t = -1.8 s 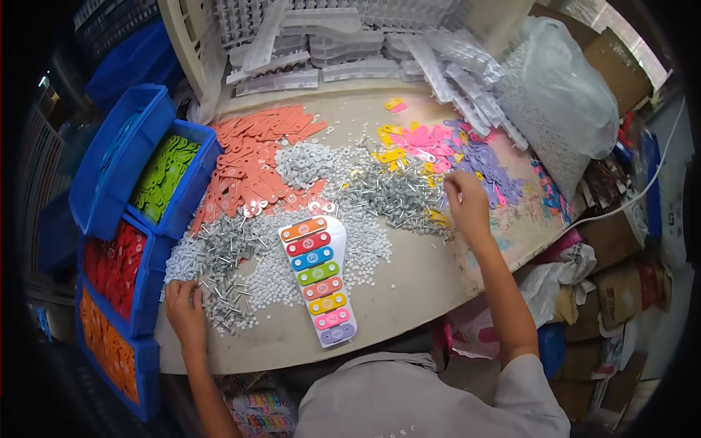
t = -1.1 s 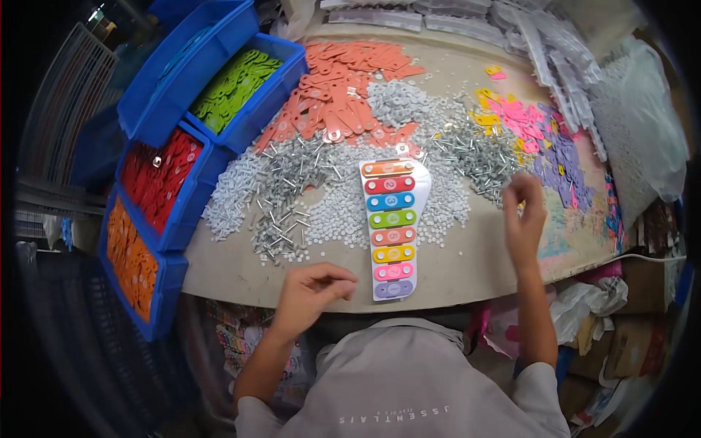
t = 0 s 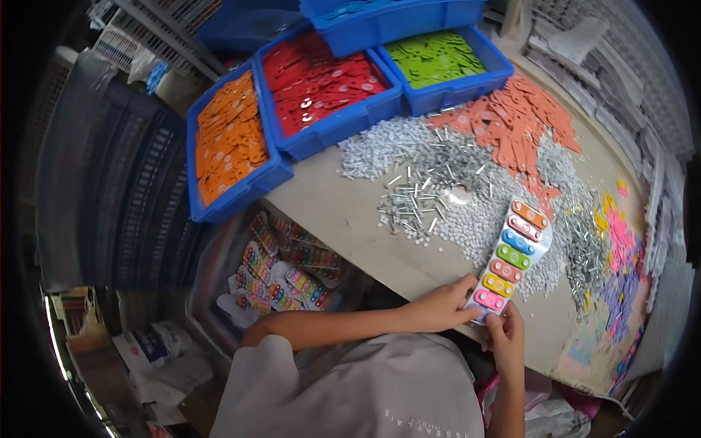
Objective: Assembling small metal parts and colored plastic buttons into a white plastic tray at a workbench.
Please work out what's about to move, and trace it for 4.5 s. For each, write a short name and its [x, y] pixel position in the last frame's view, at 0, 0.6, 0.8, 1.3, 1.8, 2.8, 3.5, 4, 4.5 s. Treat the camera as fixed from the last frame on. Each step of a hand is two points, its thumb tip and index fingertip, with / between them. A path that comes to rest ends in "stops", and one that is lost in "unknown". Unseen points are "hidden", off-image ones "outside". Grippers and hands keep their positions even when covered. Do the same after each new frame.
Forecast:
toy xylophone with colored keys: [510, 260] [408, 247] [301, 259] [258, 322] [241, 307] hidden hidden hidden hidden
white plastic xylophone tray: hidden hidden hidden hidden hidden [647, 226] [654, 189] [505, 274] [516, 273]
left hand: [480, 310]/[473, 294] [425, 324]/[393, 247] [328, 289]/[289, 260] [270, 339]/[249, 329] [248, 309]/[242, 315] [439, 274]/[441, 269] [435, 255]/[435, 243] [470, 276]/[470, 236] [488, 270]/[492, 243]
right hand: [490, 313]/[488, 308] [421, 334]/[429, 327] [422, 297]/[425, 284] [476, 266]/[475, 266] [468, 271]/[468, 271] [635, 247]/[645, 243] [641, 231]/[646, 221] [522, 294]/[531, 279] [590, 317]/[594, 312]

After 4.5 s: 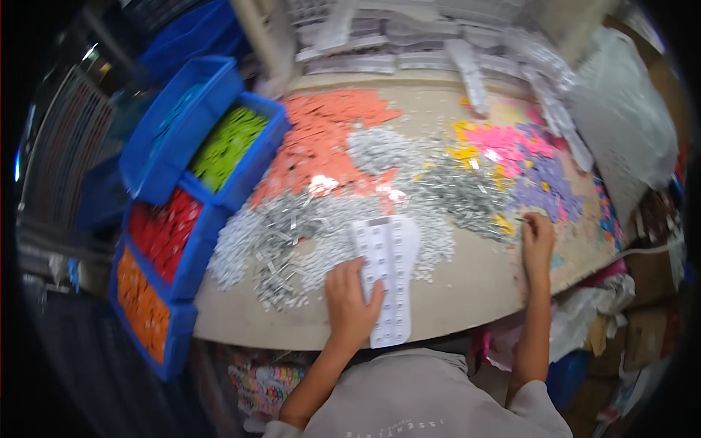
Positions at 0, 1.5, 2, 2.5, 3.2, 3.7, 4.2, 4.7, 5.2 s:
left hand: [378, 283]/[362, 261] [324, 238]/[323, 224] [377, 244]/[375, 239] [331, 233]/[332, 223] [342, 251]/[339, 246] [379, 272]/[375, 266] [384, 289]/[382, 278] [339, 286]/[341, 284] [337, 276]/[336, 275]
right hand: [528, 225]/[529, 219] [455, 229]/[455, 220] [489, 232]/[489, 223] [497, 231]/[494, 226] [400, 255]/[399, 250] [394, 264]/[387, 257] [423, 245]/[416, 234] [530, 161]/[532, 159] [523, 189]/[527, 188]

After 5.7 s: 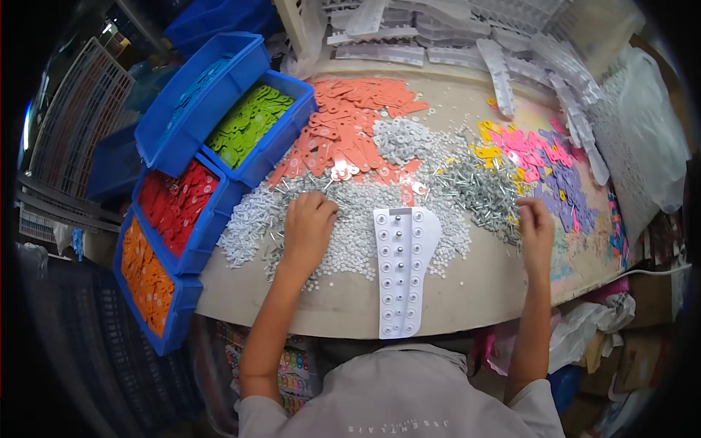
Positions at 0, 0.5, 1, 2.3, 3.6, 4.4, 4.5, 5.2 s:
left hand: [334, 218]/[335, 211] [329, 223]/[326, 214] [326, 219]/[326, 218] [397, 293]/[393, 286] [308, 247]/[306, 244] [391, 331]/[394, 325] [391, 332]/[394, 326] [372, 241]/[375, 230]
right hand: [522, 208]/[518, 206] [412, 279]/[411, 273] [403, 295]/[396, 288] [541, 204]/[543, 198] [402, 325]/[404, 318] [419, 308]/[419, 296] [419, 308]/[419, 296] [466, 221]/[466, 215]

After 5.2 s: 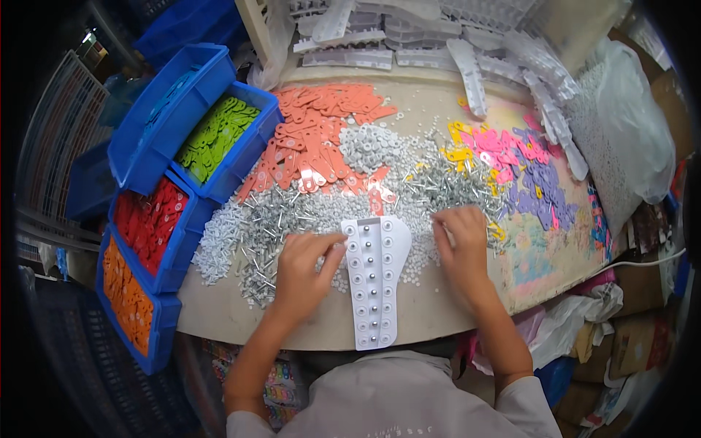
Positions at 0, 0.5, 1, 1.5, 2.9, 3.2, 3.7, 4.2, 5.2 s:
left hand: [340, 253]/[342, 242] [363, 174]/[361, 170] [356, 226]/[355, 220] [356, 234]/[349, 229] [354, 240]/[354, 234] [359, 250]/[358, 246] [357, 250]/[354, 246] [365, 173]/[365, 170] [361, 268]/[361, 262]
right hand: [437, 227]/[436, 221] [402, 162]/[403, 156] [399, 224]/[398, 219] [393, 229]/[396, 225] [403, 234]/[402, 227] [396, 245]/[396, 238] [396, 245]/[397, 240] [406, 212]/[408, 207] [402, 164]/[403, 159]

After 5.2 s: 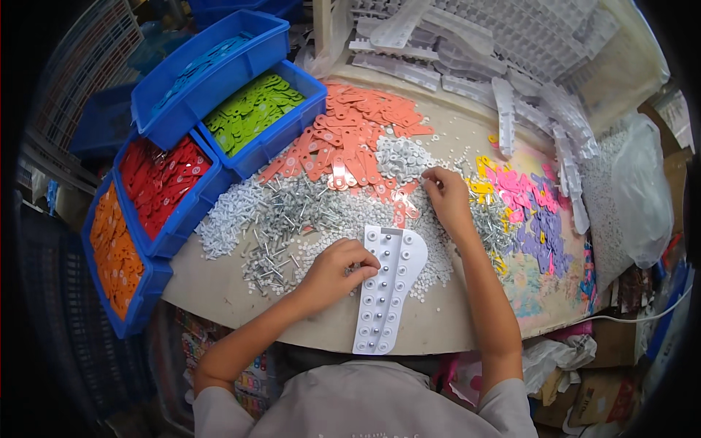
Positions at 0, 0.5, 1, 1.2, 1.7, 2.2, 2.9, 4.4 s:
left hand: [372, 274]/[373, 268] [373, 270]/[368, 266] [381, 196]/[376, 193] [380, 164]/[379, 162] [379, 168]/[376, 165] [377, 192]/[377, 191] [370, 287]/[370, 280] [371, 217]/[372, 210]
right hand: [427, 184]/[429, 179] [405, 273]/[404, 269] [404, 275]/[406, 269] [409, 274]/[412, 269] [438, 184]/[439, 181] [438, 208]/[436, 201] [406, 291]/[404, 284] [429, 179]/[432, 175]

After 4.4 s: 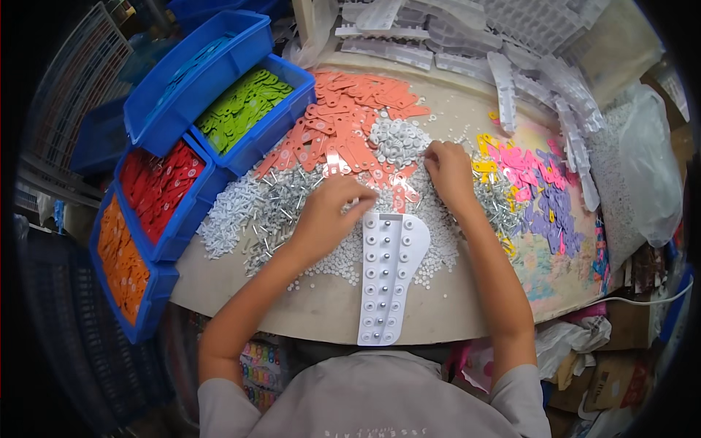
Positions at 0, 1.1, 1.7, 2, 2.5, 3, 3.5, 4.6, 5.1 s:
left hand: [367, 205]/[368, 197] [367, 291]/[368, 284] [369, 293]/[366, 287] [371, 295]/[369, 290] [349, 229]/[348, 228] [394, 163]/[389, 159] [393, 165]/[386, 161] [372, 311]/[364, 308] [388, 165]/[385, 160]
right hand: [428, 160]/[431, 157] [425, 210]/[429, 203] [401, 293]/[402, 286] [399, 295]/[402, 289] [446, 196]/[446, 191] [446, 146]/[447, 143] [445, 217]/[448, 214] [396, 310]/[398, 303] [441, 205]/[443, 201]

